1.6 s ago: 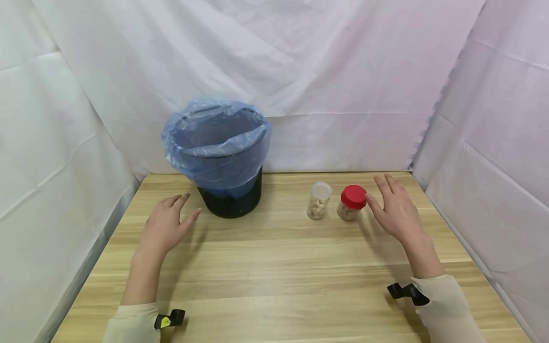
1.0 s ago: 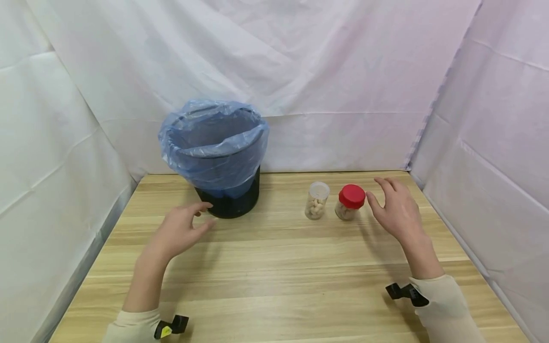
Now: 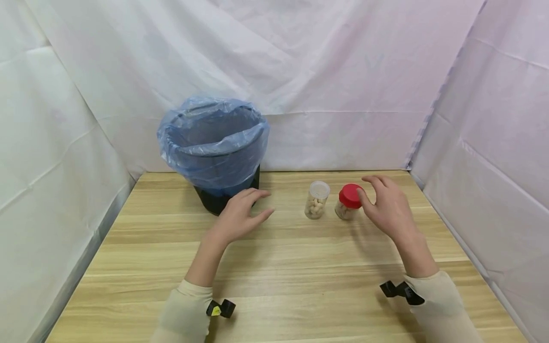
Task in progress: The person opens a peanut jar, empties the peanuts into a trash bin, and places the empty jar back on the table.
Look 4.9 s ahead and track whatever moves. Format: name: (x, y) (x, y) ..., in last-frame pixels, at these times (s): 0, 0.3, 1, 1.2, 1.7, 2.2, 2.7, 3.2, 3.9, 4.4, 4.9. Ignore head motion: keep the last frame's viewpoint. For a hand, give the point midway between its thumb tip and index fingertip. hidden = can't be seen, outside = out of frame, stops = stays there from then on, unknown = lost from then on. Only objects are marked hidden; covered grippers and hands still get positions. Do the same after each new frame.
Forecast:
clear plastic peanut jar: (316, 203) (316, 203) (316, 203) (316, 203) (314, 204) (315, 205) (310, 203) (304, 199) (293, 205) stops
left hand: (271, 204) (274, 202) (274, 205) (274, 206) (274, 206) (276, 208) (277, 208) (279, 210) (290, 208) stops
right hand: (363, 185) (355, 184) (318, 187) (313, 189) (310, 190) (310, 191) (311, 188) (313, 186) (313, 191) (309, 193) (309, 194)

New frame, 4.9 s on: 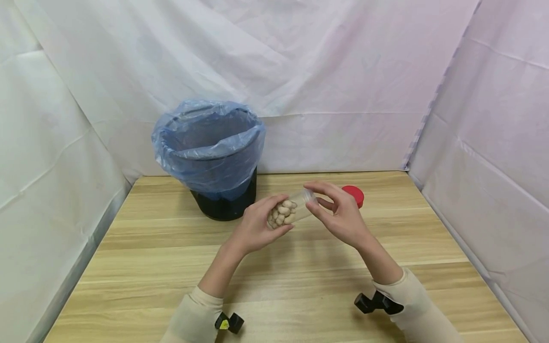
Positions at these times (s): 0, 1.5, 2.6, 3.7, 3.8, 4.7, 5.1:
right hand: (306, 196) (307, 201) stops

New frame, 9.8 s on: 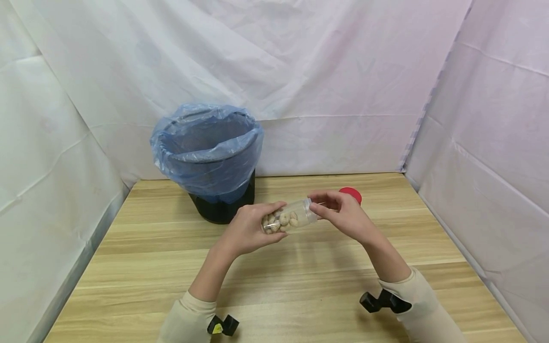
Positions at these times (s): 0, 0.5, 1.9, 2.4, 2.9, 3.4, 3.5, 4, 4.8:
translucent white jar lid: (311, 208) (309, 208) (308, 208) (309, 209) (310, 208) (309, 208) (309, 208) (311, 208) (320, 199)

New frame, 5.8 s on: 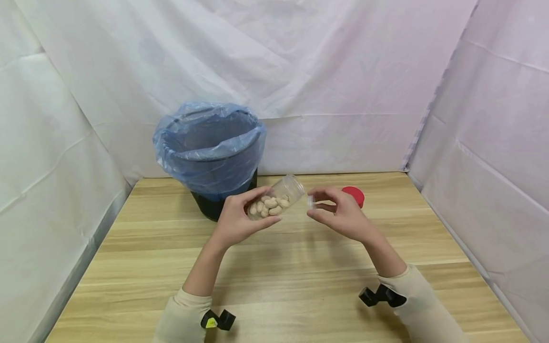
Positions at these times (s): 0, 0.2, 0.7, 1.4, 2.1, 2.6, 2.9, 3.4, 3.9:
clear plastic peanut jar: (276, 198) (273, 195) (268, 191) (260, 186) (259, 185) (255, 182) (254, 182) (247, 181) (216, 177)
translucent white jar lid: (311, 203) (310, 207) (307, 211) (307, 217) stops
left hand: (276, 205) (273, 202) (266, 197) (263, 194) (261, 193) (257, 190) (256, 190) (248, 189) (217, 185)
right hand: (309, 205) (306, 209) (303, 212) (303, 218) (305, 217) (309, 200) (310, 199) (308, 201) (308, 204)

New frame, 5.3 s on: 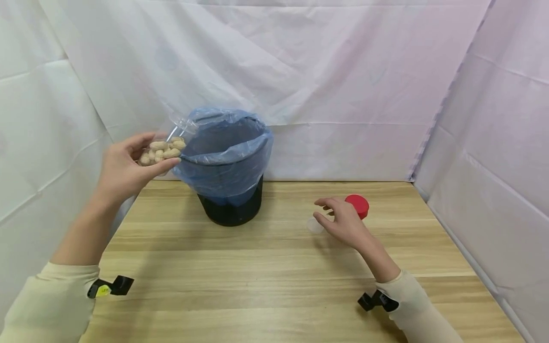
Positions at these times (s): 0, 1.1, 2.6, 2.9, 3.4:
clear plastic peanut jar: (167, 144) (167, 135) (170, 136) (170, 136) (172, 131)
left hand: (168, 149) (161, 140) (162, 139) (162, 138) (160, 134)

